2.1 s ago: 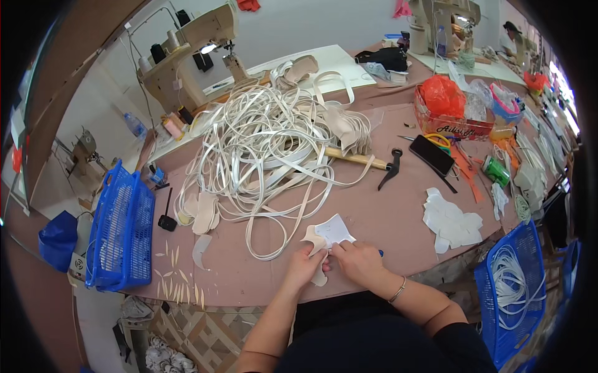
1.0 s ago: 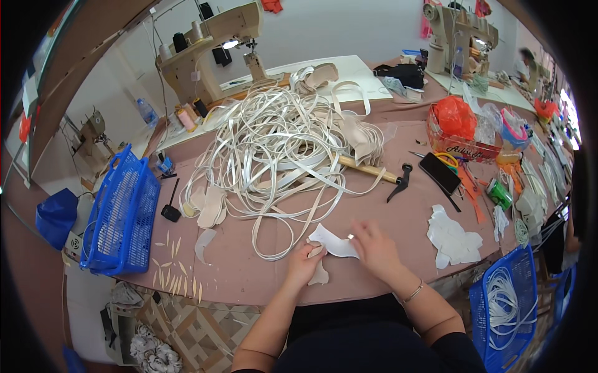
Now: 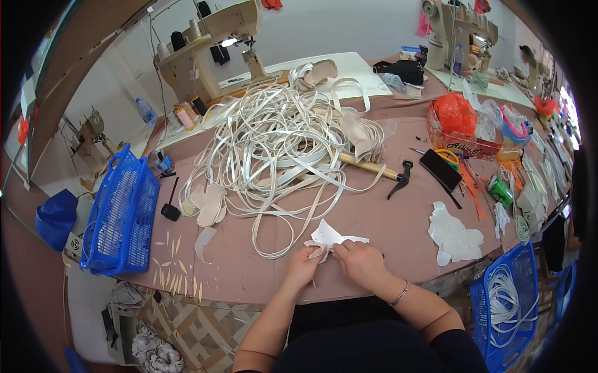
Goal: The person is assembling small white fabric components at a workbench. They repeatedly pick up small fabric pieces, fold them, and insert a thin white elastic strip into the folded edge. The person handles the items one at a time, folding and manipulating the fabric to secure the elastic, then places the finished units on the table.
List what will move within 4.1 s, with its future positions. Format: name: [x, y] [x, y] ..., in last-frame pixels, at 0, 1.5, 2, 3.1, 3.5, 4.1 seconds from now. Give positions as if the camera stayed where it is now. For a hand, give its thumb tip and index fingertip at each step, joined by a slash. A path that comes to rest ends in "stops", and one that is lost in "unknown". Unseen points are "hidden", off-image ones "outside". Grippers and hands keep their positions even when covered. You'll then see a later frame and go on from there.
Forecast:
white fabric piece: [333, 238] [341, 251] [331, 239] [350, 251] [349, 252] [342, 240]
blue-handled thread snips: [360, 251] [360, 224] [352, 253] [358, 228] [360, 219] [359, 251]
right hand: [339, 256]/[344, 254] [357, 231]/[364, 217] [331, 258]/[333, 251] [345, 241]/[355, 234] [355, 224]/[364, 209] [345, 259]/[338, 247]

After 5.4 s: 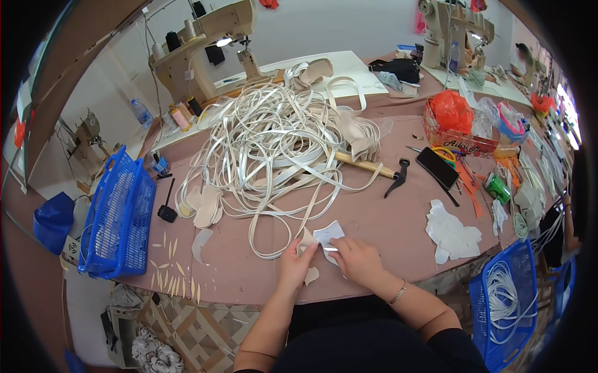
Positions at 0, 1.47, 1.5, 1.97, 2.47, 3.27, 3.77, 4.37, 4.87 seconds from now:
white fabric piece: [330, 239] [344, 255] [344, 255] [333, 249] [325, 233] [322, 232] [322, 233] [341, 258] [344, 254]
blue-handled thread snips: [336, 250] [352, 231] [352, 231] [350, 225] [343, 242] [341, 244] [324, 244] [347, 230] [354, 226]
right hand: [333, 255]/[334, 242] [335, 246]/[338, 239] [336, 246]/[340, 240] [344, 234]/[348, 218] [327, 251]/[321, 238] [325, 249]/[322, 240] [323, 248]/[323, 241] [332, 241]/[334, 231] [338, 238]/[342, 233]

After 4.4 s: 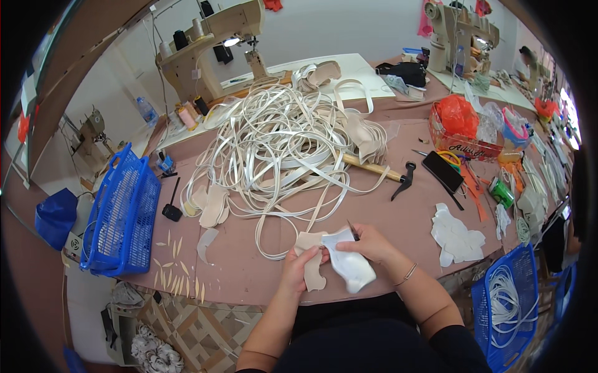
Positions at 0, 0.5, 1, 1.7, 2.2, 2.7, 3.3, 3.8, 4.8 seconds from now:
white fabric piece: [348, 260] [351, 256] [335, 251] [333, 249] [329, 232] [353, 249] [351, 236] [352, 230] [343, 219]
beige fabric piece: [312, 259] [316, 254] [309, 251] [310, 254] [312, 259] [296, 254] [290, 267] [284, 280] [284, 280]
blue-handled thread snips: [354, 232] [361, 228] [338, 248] [353, 243] [355, 244] [358, 223] [374, 212] [376, 257] [399, 249]
left hand: [316, 247]/[316, 239] [324, 249]/[321, 243] [315, 242]/[313, 238] [314, 243]/[314, 238] [315, 244]/[315, 240] [287, 238]/[291, 235] [323, 248]/[315, 228] [321, 226]/[319, 215] [340, 246]/[336, 229]
right hand: [339, 243]/[341, 233] [345, 240]/[349, 235] [336, 252]/[339, 240] [336, 249]/[332, 241] [333, 249]/[331, 242] [347, 233]/[348, 225] [351, 217]/[356, 210] [367, 241]/[366, 237] [355, 223]/[349, 210]

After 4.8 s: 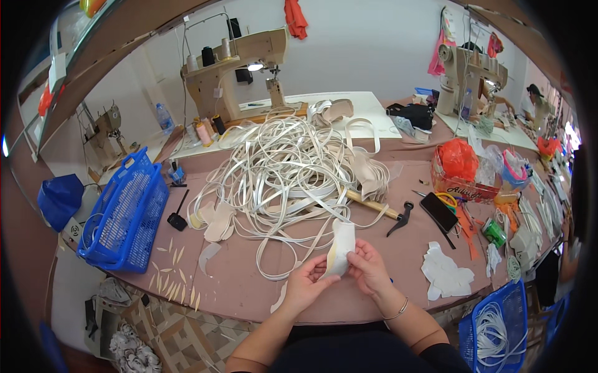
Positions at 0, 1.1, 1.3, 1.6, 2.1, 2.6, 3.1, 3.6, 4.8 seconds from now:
white fabric piece: [340, 249] [327, 273] [327, 273] [332, 268] [342, 266] [347, 268] [343, 268] stops
left hand: [335, 273]/[333, 257] [330, 277]/[330, 268] [326, 274]/[327, 265] [316, 272]/[319, 263] [321, 267]/[322, 259] [330, 265]/[330, 260] [330, 268]/[330, 264] [327, 266]/[327, 262] [328, 263]/[323, 256]
right hand: [351, 253]/[347, 241] [343, 262]/[343, 255] [345, 260]/[342, 257] [362, 256]/[360, 249] [343, 264]/[344, 253] [340, 268]/[343, 256] stops

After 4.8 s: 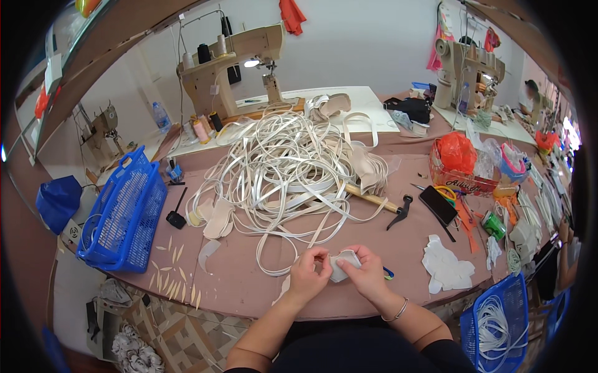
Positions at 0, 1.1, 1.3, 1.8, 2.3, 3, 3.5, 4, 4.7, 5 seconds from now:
left hand: [328, 257]/[323, 250] [326, 262]/[317, 253] [326, 264]/[317, 253] [327, 261]/[321, 253] [328, 268]/[321, 255] [319, 263]/[316, 257] [326, 270]/[325, 267] [325, 266]/[320, 263] [326, 268]/[327, 261] [325, 266]/[326, 261]

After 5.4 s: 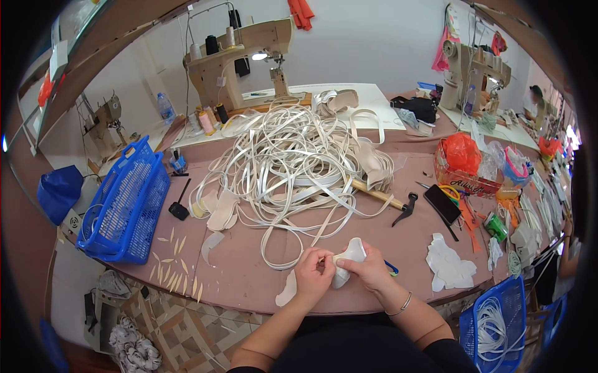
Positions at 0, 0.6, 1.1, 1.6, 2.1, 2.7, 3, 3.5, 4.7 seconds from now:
white fabric piece: [348, 260] [351, 258] [349, 256] [347, 256] [332, 259] [304, 252] [313, 257] [317, 267] [310, 264]
left hand: [331, 257]/[330, 254] [328, 253]/[327, 247] [329, 254]/[326, 246] [328, 257]/[324, 251] [288, 252]/[283, 243] [317, 250]/[315, 242] [321, 259]/[321, 252] [325, 264]/[326, 258] [321, 262]/[320, 253]
right hand: [340, 261]/[345, 250] [339, 258]/[347, 251] [340, 258]/[348, 246] [344, 261]/[348, 248] [355, 248]/[353, 238] [344, 247]/[350, 235] [333, 257]/[333, 249] [337, 260]/[335, 255] [335, 257]/[333, 248]

